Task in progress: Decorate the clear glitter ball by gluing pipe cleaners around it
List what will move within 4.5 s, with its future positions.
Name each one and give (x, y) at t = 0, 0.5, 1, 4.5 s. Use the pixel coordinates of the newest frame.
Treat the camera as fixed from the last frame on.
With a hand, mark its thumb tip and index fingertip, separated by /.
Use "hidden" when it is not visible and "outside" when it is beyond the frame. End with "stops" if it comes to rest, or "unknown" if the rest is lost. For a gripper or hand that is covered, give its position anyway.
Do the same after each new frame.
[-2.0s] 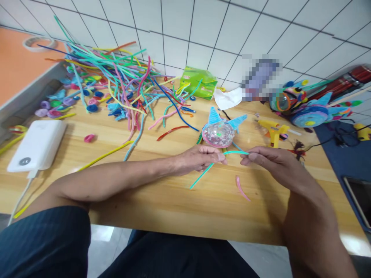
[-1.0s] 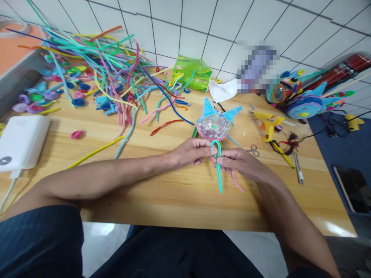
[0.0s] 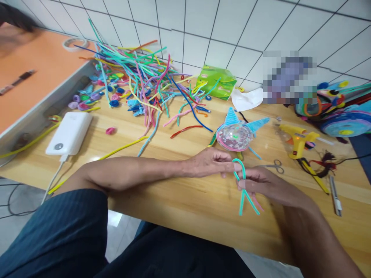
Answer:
teal pipe cleaner: (238, 161) (311, 134) outside hidden
dark blue pipe cleaner: (191, 106) (191, 106) (191, 106) (299, 110)
left hand: (245, 169)/(225, 174) (217, 116)/(214, 125) (200, 117)/(204, 119) outside/(239, 28)
right hand: (233, 185)/(244, 192) (307, 156)/(305, 174) (331, 78)/(309, 99) (369, 66)/(350, 80)

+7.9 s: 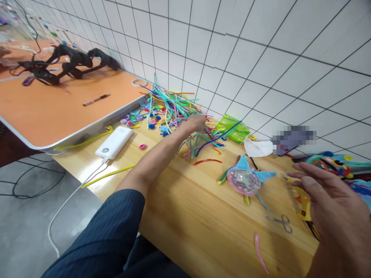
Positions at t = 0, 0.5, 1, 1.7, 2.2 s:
left hand: (206, 125)/(204, 124) (183, 110)/(185, 110) (181, 116)/(184, 110) (194, 105)/(196, 106) (215, 139)/(216, 137)
right hand: (295, 173)/(298, 164) (291, 173)/(292, 164) (287, 172)/(286, 165) (284, 173)/(282, 165) (284, 175)/(282, 167)

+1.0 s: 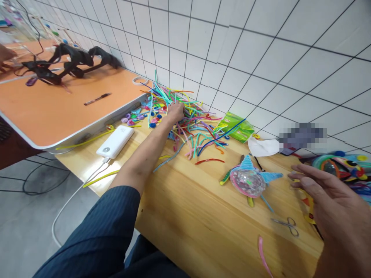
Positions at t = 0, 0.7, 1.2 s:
left hand: (182, 114)/(186, 108) (196, 103)/(197, 104) (217, 138)/(218, 135)

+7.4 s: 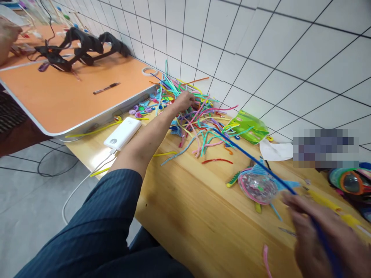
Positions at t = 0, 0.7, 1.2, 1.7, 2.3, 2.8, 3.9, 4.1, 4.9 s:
dark blue pipe cleaner: hidden (214, 96) (200, 106) stops
long pink pipe cleaner: hidden (190, 86) (196, 97) (193, 102) (194, 103) (229, 136) (360, 181) (338, 76) (338, 176)
short pink pipe cleaner piece: (267, 261) (267, 261) (267, 261) (267, 261) (267, 261) (267, 261) (266, 262) (257, 218) hidden
left hand: (193, 103)/(194, 105) (191, 84)/(193, 86) (193, 93)/(195, 96) (192, 101)/(195, 104) (188, 105)/(191, 99) (189, 91)/(189, 89) (294, 194)/(264, 181) (335, 94)/(288, 124) (360, 218)/(300, 196)

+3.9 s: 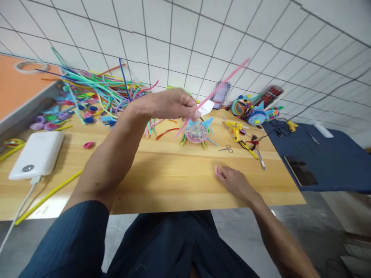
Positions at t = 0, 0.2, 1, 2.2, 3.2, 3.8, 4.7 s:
long pink pipe cleaner: (213, 93) (163, 33) (208, 96) (231, 102) (216, 120) (212, 120) (211, 120)
short pink pipe cleaner piece: (217, 171) (200, 148) hidden hidden hidden hidden hidden
left hand: (199, 116)/(186, 120) (164, 42)/(169, 72) (211, 106)/(197, 114) (225, 113)/(211, 125) (221, 102)/(216, 107) (218, 101)/(214, 103) (222, 98)/(217, 107)
right hand: (217, 172)/(224, 181) (198, 148)/(204, 156) (234, 101)/(234, 95) (230, 96)/(224, 99) (215, 110)/(212, 118) (213, 109)/(209, 116) (216, 108)/(212, 114)

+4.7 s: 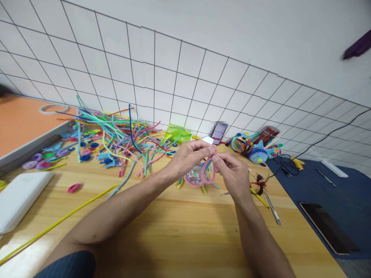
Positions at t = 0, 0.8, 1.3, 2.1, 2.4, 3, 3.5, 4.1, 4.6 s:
long pink pipe cleaner: (208, 168) (207, 170) (209, 175) (207, 176) (205, 176) (206, 179) (215, 174) (221, 177) (228, 169)
left hand: (218, 149)/(213, 155) (222, 150)/(218, 155) (225, 153)/(218, 154) (216, 153)/(218, 151) (218, 154)/(216, 152) (219, 154)/(216, 153) (233, 168)/(222, 171) (233, 177)/(214, 175) (229, 191)/(219, 191)
right hand: (212, 156)/(209, 160) (212, 157)/(212, 165) (212, 156)/(215, 169) (211, 158)/(214, 169) (210, 158)/(212, 169) (212, 159)/(213, 168) (219, 155)/(218, 162) (221, 156)/(219, 163) (229, 153)/(227, 157)

